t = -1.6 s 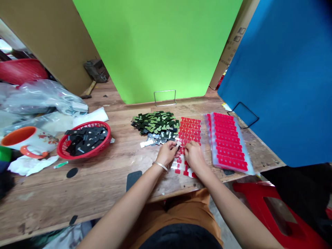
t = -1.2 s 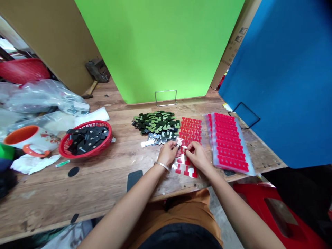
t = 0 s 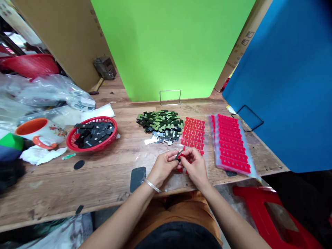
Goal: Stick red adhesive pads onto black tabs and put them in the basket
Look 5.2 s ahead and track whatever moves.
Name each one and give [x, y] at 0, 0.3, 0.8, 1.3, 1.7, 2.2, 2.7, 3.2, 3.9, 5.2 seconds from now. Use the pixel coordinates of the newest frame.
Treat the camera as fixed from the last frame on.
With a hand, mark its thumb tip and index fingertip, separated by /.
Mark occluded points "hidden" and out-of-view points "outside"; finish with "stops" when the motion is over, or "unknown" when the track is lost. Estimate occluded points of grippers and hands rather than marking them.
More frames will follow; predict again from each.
black tab: [178, 156] [179, 154] [181, 156] [181, 156] [182, 156] [180, 159] [91, 129] hidden hidden hidden
black tab: [150, 141] [150, 141] [150, 141] [150, 141] [150, 141] [150, 141] [150, 141] [148, 142] [165, 156] [188, 144]
left hand: [183, 163]/[183, 153] [185, 161]/[184, 154] [184, 159]/[184, 153] [185, 159]/[185, 153] [185, 159]/[185, 155] [183, 161]/[185, 158] [98, 130]/[94, 123] [149, 144]/[146, 141] [165, 160]/[167, 159] [191, 147]/[188, 147]
right hand: [182, 157]/[184, 156] [182, 157]/[185, 156] [187, 155]/[186, 156] [188, 153]/[187, 155] [187, 154]/[194, 146] [186, 152]/[182, 159] [188, 155]/[184, 158] [184, 158]/[181, 162] [170, 164]/[167, 161] [197, 150]/[195, 150]

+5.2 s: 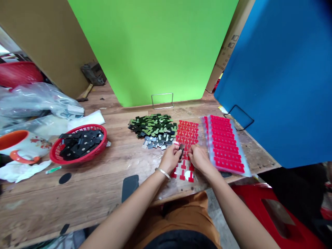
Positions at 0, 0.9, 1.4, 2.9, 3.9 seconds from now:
black tab: [181, 147] [181, 150] [177, 162] stops
red adhesive pad: [190, 150] [195, 153] [184, 161] [180, 164] [177, 160]
left hand: [185, 150]/[182, 151] [184, 150]/[182, 150] [181, 166]/[178, 159] [182, 170]/[181, 162] [181, 166]/[180, 162]
right hand: [191, 153]/[189, 154] [196, 153]/[195, 154] [183, 162]/[186, 160] [180, 166]/[181, 164] [184, 162]/[182, 162]

